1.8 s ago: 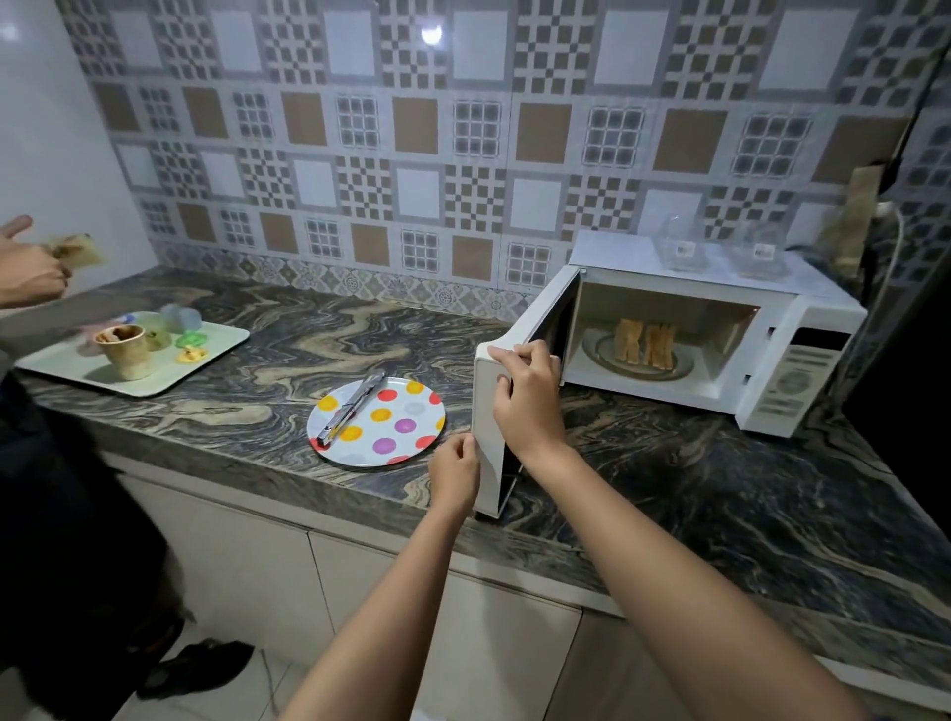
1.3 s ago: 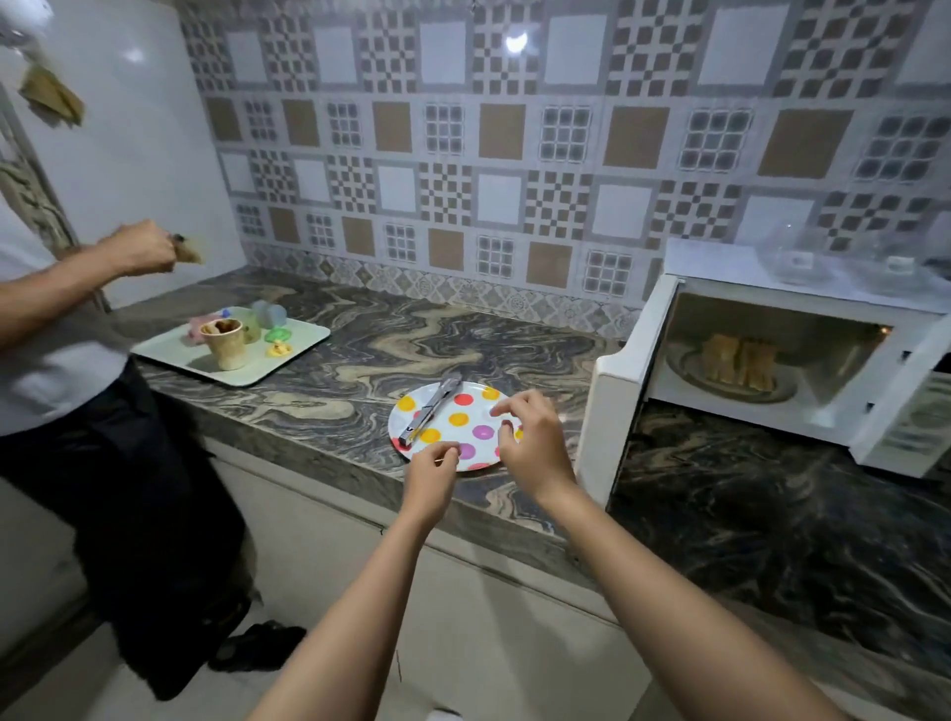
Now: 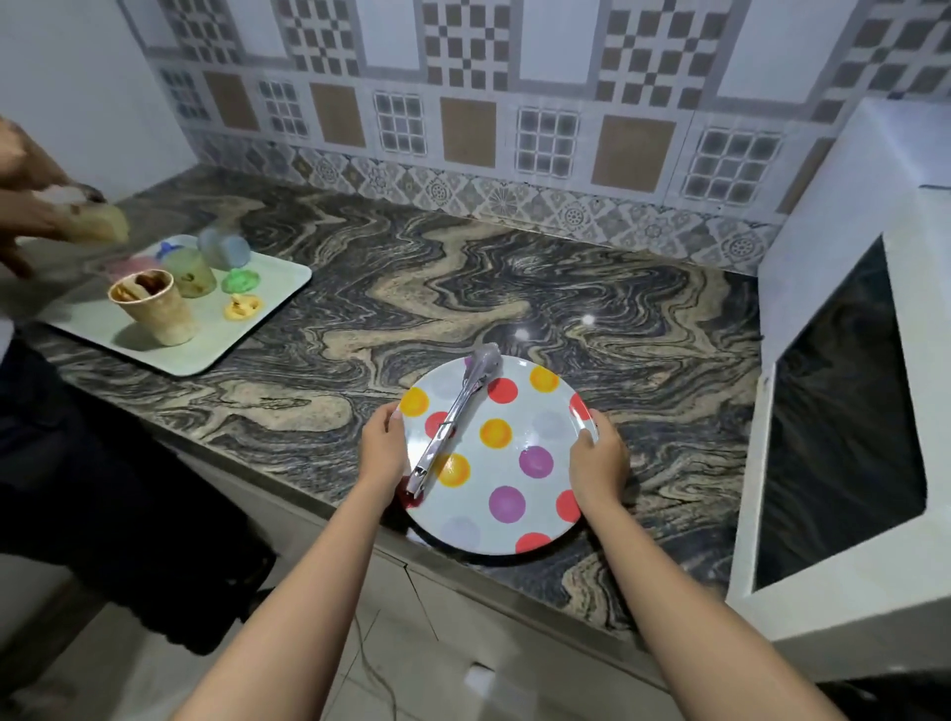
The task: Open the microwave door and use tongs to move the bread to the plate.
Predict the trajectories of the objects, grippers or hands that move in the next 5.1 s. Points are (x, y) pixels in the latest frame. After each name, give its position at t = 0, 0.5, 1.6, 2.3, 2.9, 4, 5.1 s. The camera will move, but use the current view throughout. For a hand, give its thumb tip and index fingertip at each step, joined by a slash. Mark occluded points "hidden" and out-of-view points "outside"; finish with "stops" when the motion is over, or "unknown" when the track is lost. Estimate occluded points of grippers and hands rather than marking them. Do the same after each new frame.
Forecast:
polka-dot plate: (495, 452) (452, 512) outside outside outside outside outside
metal tongs: (453, 421) (402, 473) outside outside outside outside outside
left hand: (397, 412)/(412, 412) (333, 466)/(352, 446) outside outside outside outside outside
right hand: (588, 433)/(584, 413) (569, 482)/(563, 449) outside outside outside outside outside

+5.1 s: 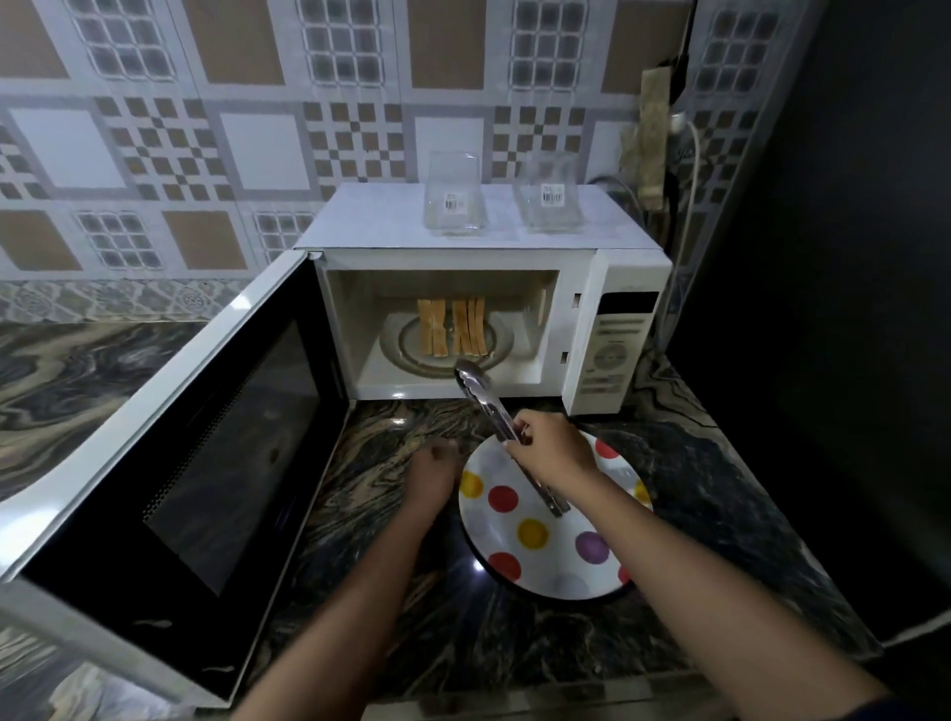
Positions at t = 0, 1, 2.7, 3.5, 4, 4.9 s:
metal tongs: (508, 433) (455, 407) (431, 341) (432, 347) (461, 358) (630, 520)
bread sandwich slices: (432, 327) (432, 327) (430, 317) (429, 320) (454, 333) (628, 497)
left hand: (460, 440)/(465, 456) (417, 376)/(425, 374) (415, 471)/(401, 440) (416, 483)/(406, 462) (409, 512)/(397, 486) (427, 588)/(408, 547)
right hand: (506, 441)/(516, 439) (476, 414)/(476, 436) (441, 336)/(444, 346) (450, 339)/(446, 347) (460, 366)/(477, 381) (643, 546)/(669, 555)

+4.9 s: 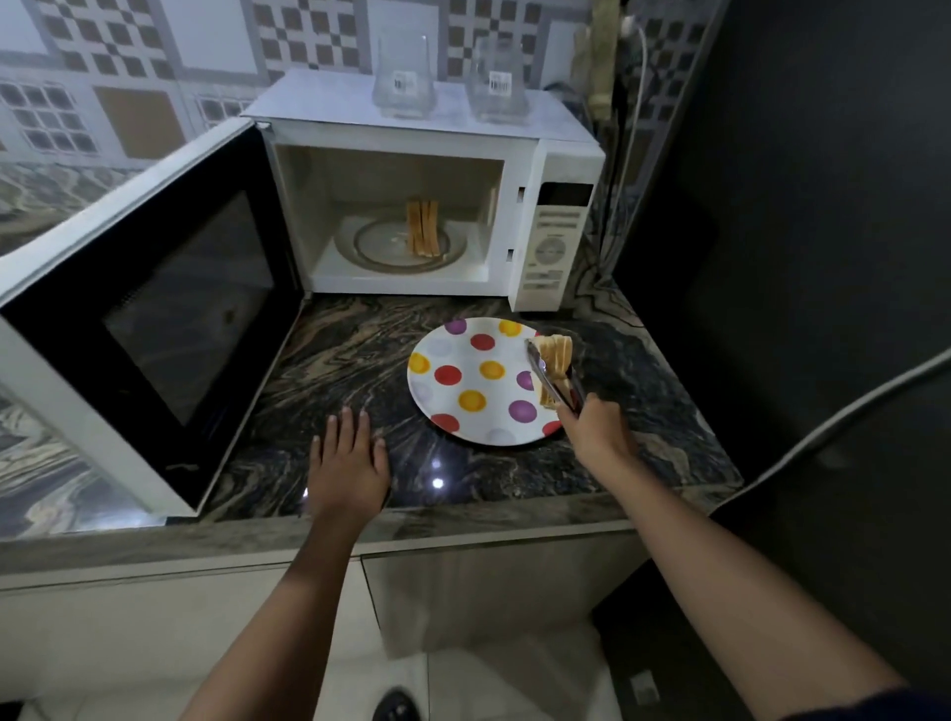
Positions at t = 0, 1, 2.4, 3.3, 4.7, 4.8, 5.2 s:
metal tongs: (554, 385) (537, 322) (421, 224) (456, 242) (524, 358) (516, 360) (503, 399)
bread sandwich slices: (423, 227) (423, 227) (423, 213) (450, 231) (513, 370) stops
left hand: (375, 439)/(359, 409) (379, 434)/(358, 408) (376, 360)/(364, 347) (375, 377)/(360, 357) (372, 445)/(346, 413) stops
right hand: (562, 403)/(585, 413) (539, 350)/(568, 348) (426, 232)/(434, 240) (459, 248)/(475, 268) (522, 384)/(561, 364) (519, 383)/(543, 378) (510, 417)/(522, 428)

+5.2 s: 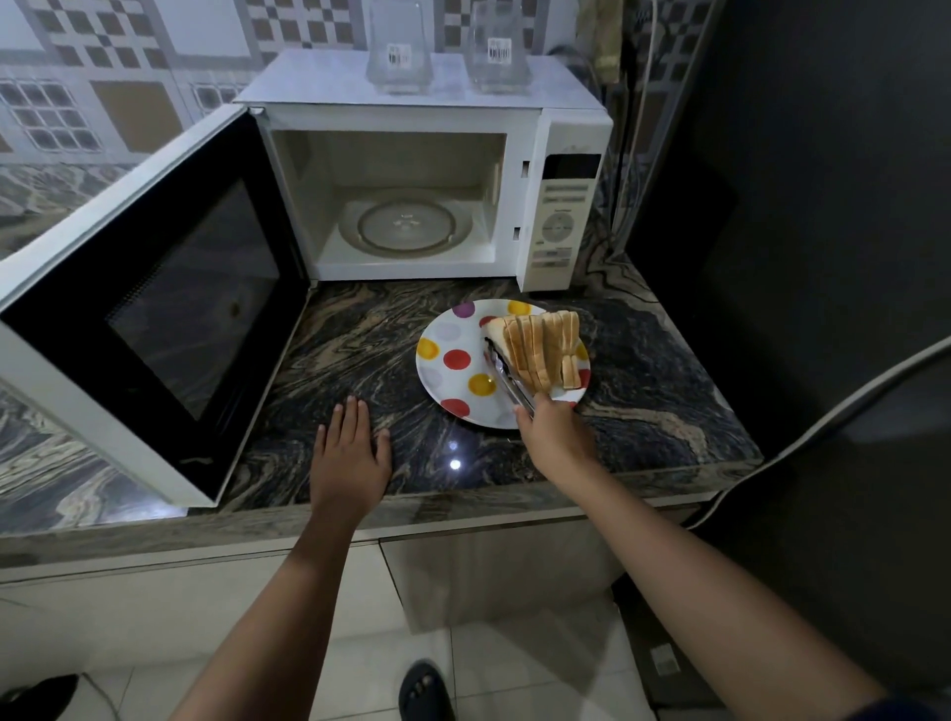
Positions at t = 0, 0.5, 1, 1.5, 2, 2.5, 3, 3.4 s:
metal tongs: (513, 382) (512, 372) (505, 366) (503, 361) (460, 321) (419, 326) (427, 327) (436, 346)
bread sandwich slices: (522, 349) (524, 347) (525, 344) (526, 340) (549, 378) stops
left hand: (380, 430)/(357, 400) (381, 432)/(356, 401) (382, 430)/(355, 400) (379, 428)/(356, 398) (385, 303)/(411, 321) (358, 301)/(371, 301) (384, 299)/(395, 300) (402, 289)/(404, 294)
right hand: (520, 401)/(533, 411) (517, 385)/(529, 398) (511, 379)/(522, 388) (506, 378)/(518, 386) (478, 336)/(495, 361) (476, 343)/(487, 357) (447, 354)/(451, 357) (424, 353)/(432, 363)

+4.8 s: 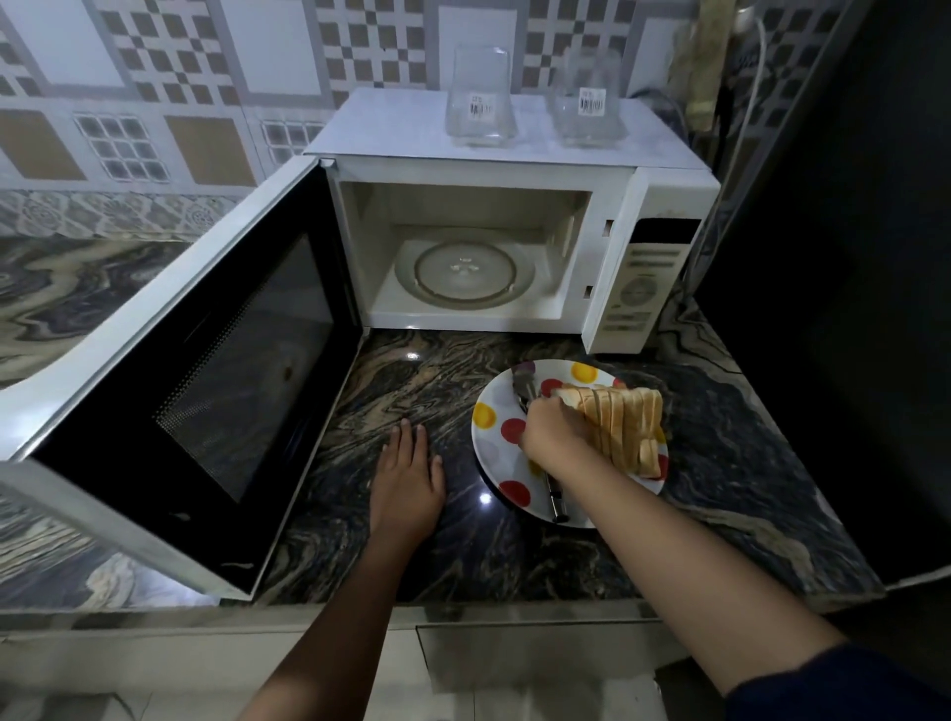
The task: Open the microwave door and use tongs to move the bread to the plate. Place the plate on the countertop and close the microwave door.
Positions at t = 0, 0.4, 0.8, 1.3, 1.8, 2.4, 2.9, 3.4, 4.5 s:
polka-dot plate: (569, 443) (569, 443) (569, 443) (569, 441) (565, 447) (555, 452) (556, 493) (455, 622) outside
metal tongs: (541, 443) (540, 442) (540, 442) (538, 441) (534, 447) (524, 451) (522, 495) (413, 634) outside
bread sandwich slices: (642, 431) (642, 431) (642, 431) (646, 429) (644, 434) (637, 437) (654, 483) (570, 611) outside
bread sandwich slices: (597, 425) (597, 425) (597, 425) (601, 432) (598, 436) (589, 440) (596, 486) (498, 621) outside
left hand: (434, 456)/(415, 424) (438, 456)/(415, 425) (435, 457)/(415, 431) (480, 428)/(448, 412) (485, 437)/(475, 411) (467, 443)/(455, 415) (456, 490)/(452, 455) (317, 670)/(295, 616) outside
right hand: (532, 423)/(539, 409) (547, 356)/(554, 364) (690, 391)/(690, 384) (667, 417)/(661, 408) (657, 420)/(649, 412) (648, 423)/(638, 407) (652, 454)/(641, 433) (561, 524)/(539, 494) outside/(105, 691)

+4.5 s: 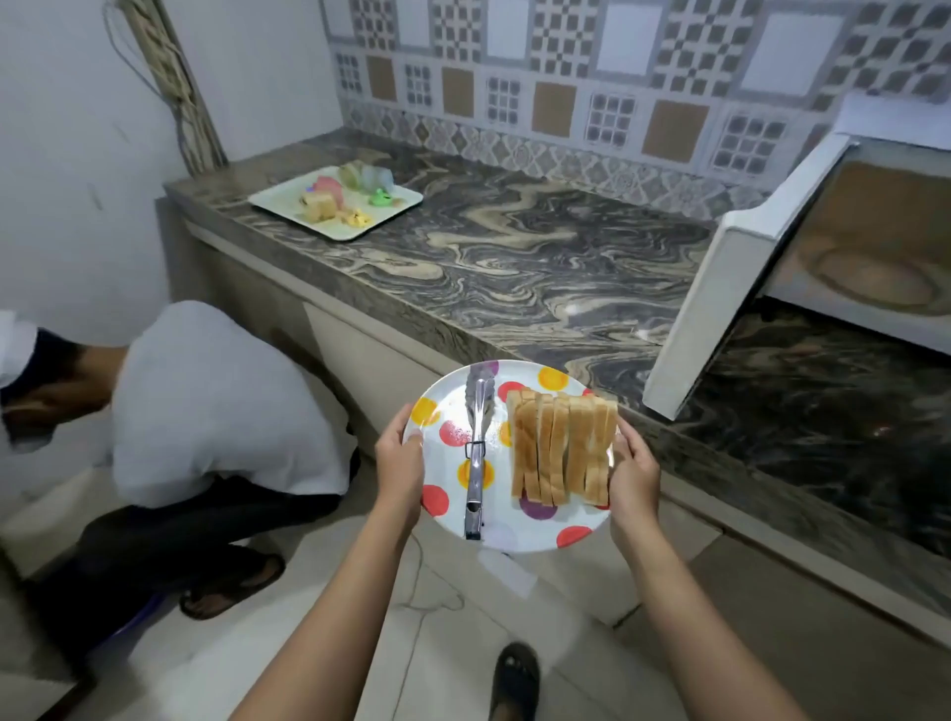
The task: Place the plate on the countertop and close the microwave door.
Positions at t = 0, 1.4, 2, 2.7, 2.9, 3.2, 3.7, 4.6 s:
white microwave door: (750, 275) (750, 275) (750, 275) (750, 275) (750, 275) (750, 275) (748, 282) (879, 298)
polka-dot plate: (513, 455) (558, 329) (556, 324) (558, 320) (558, 303) stops
metal tongs: (477, 450) (533, 294) (529, 288) (527, 284) (527, 284) (527, 284) (527, 284) hidden
bread sandwich slices: (591, 447) (604, 321) (598, 319) (595, 316) (593, 301) stops
bread sandwich slices: (539, 446) (574, 317) (569, 315) (569, 312) (566, 298) stops
left hand: (420, 440)/(438, 404) (500, 274)/(510, 263) (491, 276)/(500, 263) (486, 283)/(493, 270) (476, 294)/(477, 283) (477, 332)/(475, 330) (692, 193)/(711, 190) outside
right hand: (621, 434)/(612, 413) (622, 311)/(620, 310) (612, 323)/(624, 316) (601, 322)/(615, 317) (583, 337)/(604, 324) (573, 371)/(566, 363) (712, 218)/(735, 197) outside

